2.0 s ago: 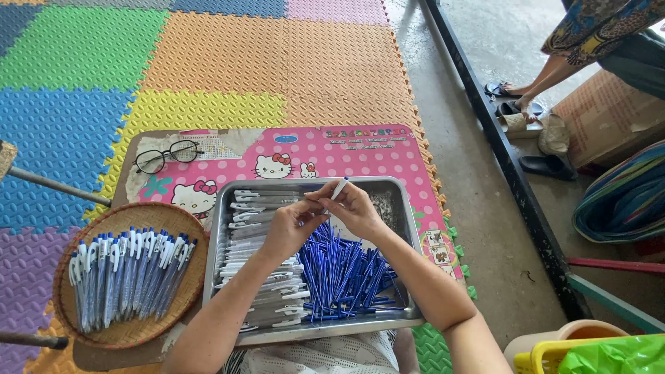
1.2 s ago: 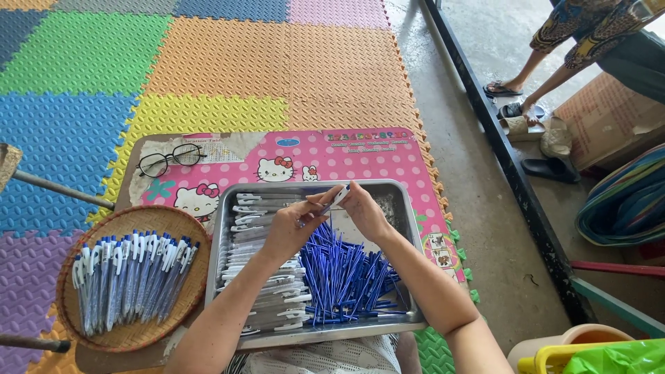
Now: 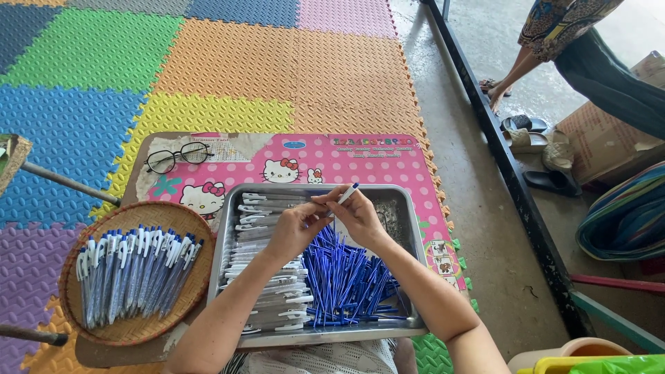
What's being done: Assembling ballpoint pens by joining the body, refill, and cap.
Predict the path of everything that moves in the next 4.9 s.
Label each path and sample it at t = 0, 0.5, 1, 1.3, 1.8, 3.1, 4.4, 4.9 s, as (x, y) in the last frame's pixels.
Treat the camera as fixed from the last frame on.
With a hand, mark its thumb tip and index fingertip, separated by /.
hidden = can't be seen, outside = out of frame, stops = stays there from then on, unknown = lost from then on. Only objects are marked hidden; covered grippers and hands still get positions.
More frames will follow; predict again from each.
right hand: (331, 205)/(329, 196) (331, 205)/(327, 197) (367, 186)/(327, 201) (365, 184)/(329, 200) (361, 186)/(330, 196) (364, 182)/(334, 196) (358, 189)/(336, 188) (338, 204)/(332, 187)

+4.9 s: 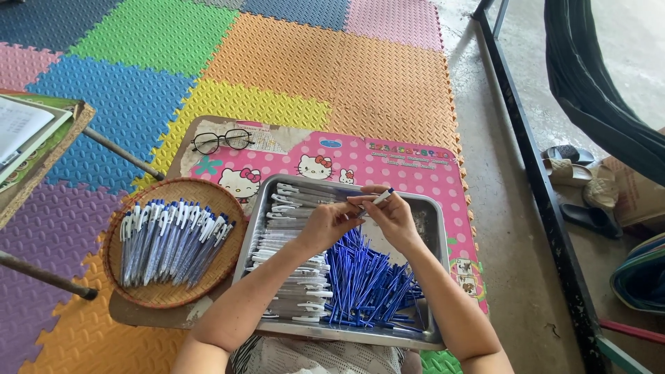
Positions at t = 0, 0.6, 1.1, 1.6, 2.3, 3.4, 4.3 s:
right hand: (367, 205)/(363, 188) (397, 189)/(366, 195) (366, 208)/(361, 193) (367, 204)/(360, 194) (373, 200)/(368, 183) (399, 186)/(366, 190) (365, 204)/(364, 186)

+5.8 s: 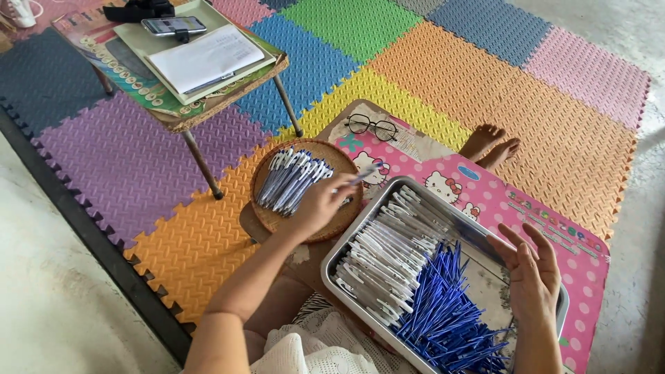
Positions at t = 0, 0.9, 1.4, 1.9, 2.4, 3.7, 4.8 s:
thin blue ink refill: hidden hidden hidden hidden (468, 265) (600, 264) outside
left hand: (353, 189)/(357, 179) (311, 206)/(312, 195) (449, 285)/(457, 274) (453, 293)/(453, 284) (463, 249)/(466, 243) (503, 297)/(503, 290) (493, 294)/(495, 293)
right hand: (525, 252)/(526, 226) (507, 251)/(505, 230) (485, 285)/(490, 269) (482, 275)/(481, 268) (474, 269)/(464, 259) (586, 260)/(602, 253) outside

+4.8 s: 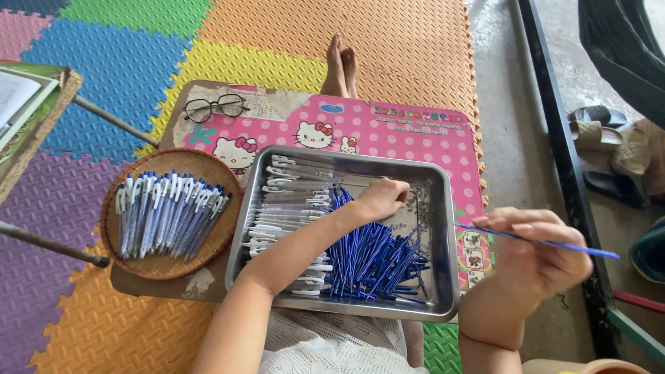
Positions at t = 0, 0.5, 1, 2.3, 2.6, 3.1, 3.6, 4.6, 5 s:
thin blue ink refill: (537, 241) (543, 253) (541, 249) (416, 206) (379, 174) (424, 155) (422, 156) (403, 197) (417, 178)
clear pen barrel with white clip: hidden hidden hidden hidden hidden hidden hidden (330, 148) (363, 165)
left hand: (400, 205)/(401, 203) (417, 204)/(402, 202) (411, 198)/(412, 197) (383, 211)/(385, 196) (366, 180)/(362, 176) (312, 176)/(312, 170) (313, 193)/(314, 189) (313, 135)/(312, 130) (344, 155)/(341, 153)
right hand: (516, 243)/(526, 229) (520, 259)/(529, 240) (518, 253)/(528, 237) (423, 205)/(416, 202) (397, 167)/(384, 169) (438, 156)/(428, 148) (438, 156)/(427, 149) (410, 203)/(400, 197) (428, 179)/(415, 171)

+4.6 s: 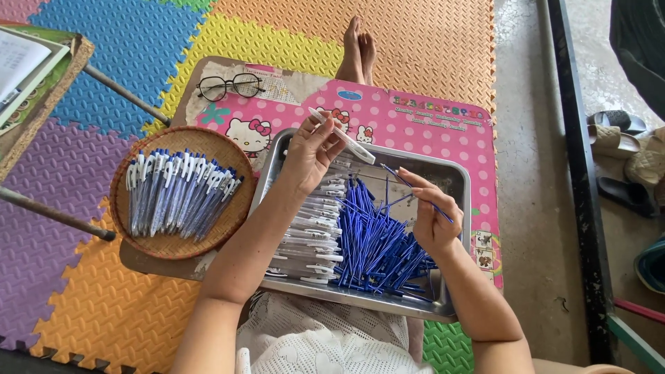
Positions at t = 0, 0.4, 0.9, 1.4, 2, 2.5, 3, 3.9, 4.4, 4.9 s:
thin blue ink refill: (418, 192) (432, 174) hidden hidden hidden hidden hidden hidden hidden hidden
clear pen barrel with white clip: (342, 136) (375, 156) (390, 162) (360, 142) (356, 138) (359, 143) (363, 149) (401, 222) (408, 228) (409, 234)
blue pen push-button cap: hidden hidden hidden hidden hidden hidden (383, 170) (512, 229) (485, 221) (477, 216)
left hand: (326, 121)/(325, 115) (357, 145)/(354, 142) (384, 181)/(391, 162) (362, 160)/(366, 138) (358, 157)/(359, 137) (360, 160)/(363, 141) (364, 161)/(369, 147) (392, 233)/(410, 215) (393, 240)/(414, 222) (395, 242)/(416, 230)
right hand: (424, 199)/(414, 192) (445, 175)/(431, 166) (431, 161)/(427, 133) (361, 204)/(357, 189) (411, 226)/(405, 220) (377, 186)/(374, 181) (394, 184)/(390, 170) (539, 242)/(530, 225) (492, 222)/(497, 212) (486, 214)/(485, 210)

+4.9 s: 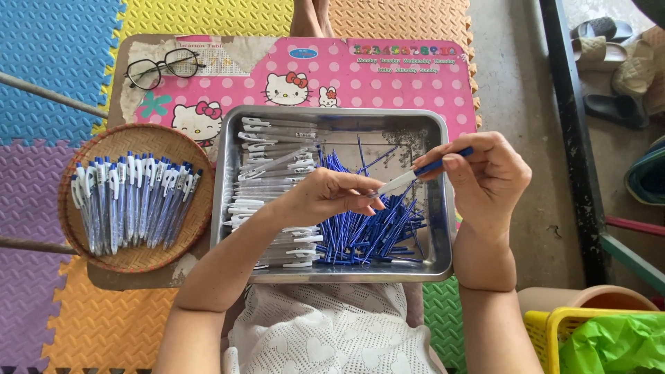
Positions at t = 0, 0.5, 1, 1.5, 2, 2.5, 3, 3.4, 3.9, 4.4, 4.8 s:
clear pen barrel with white clip: (378, 192) (379, 197) (379, 187) (371, 182) (377, 162) (375, 161) (379, 149) (316, 118) hidden hidden hidden
blue pen push-button cap: (443, 161) (438, 160) (419, 140) (410, 135) (403, 131) (405, 126) (407, 122) (345, 86) hidden hidden hidden
left hand: (364, 203)/(385, 187) (365, 207)/(386, 191) (365, 200)/(385, 183) (359, 196)/(377, 177) (363, 182)/(374, 161) (363, 172)/(372, 153) (366, 166)/(374, 146) (304, 143)/(306, 125) (139, 191)/(127, 175) (288, 155)/(289, 154) (383, 167)/(386, 168)
right hand: (452, 157)/(451, 153) (442, 155)/(438, 153) (433, 155)/(433, 111) (416, 161)/(399, 138) (364, 168)/(354, 156) (409, 131)/(375, 155) (371, 151)/(369, 126) (388, 132)/(379, 95) (376, 132)/(366, 104) (389, 165)/(389, 152) (397, 161)/(401, 157)

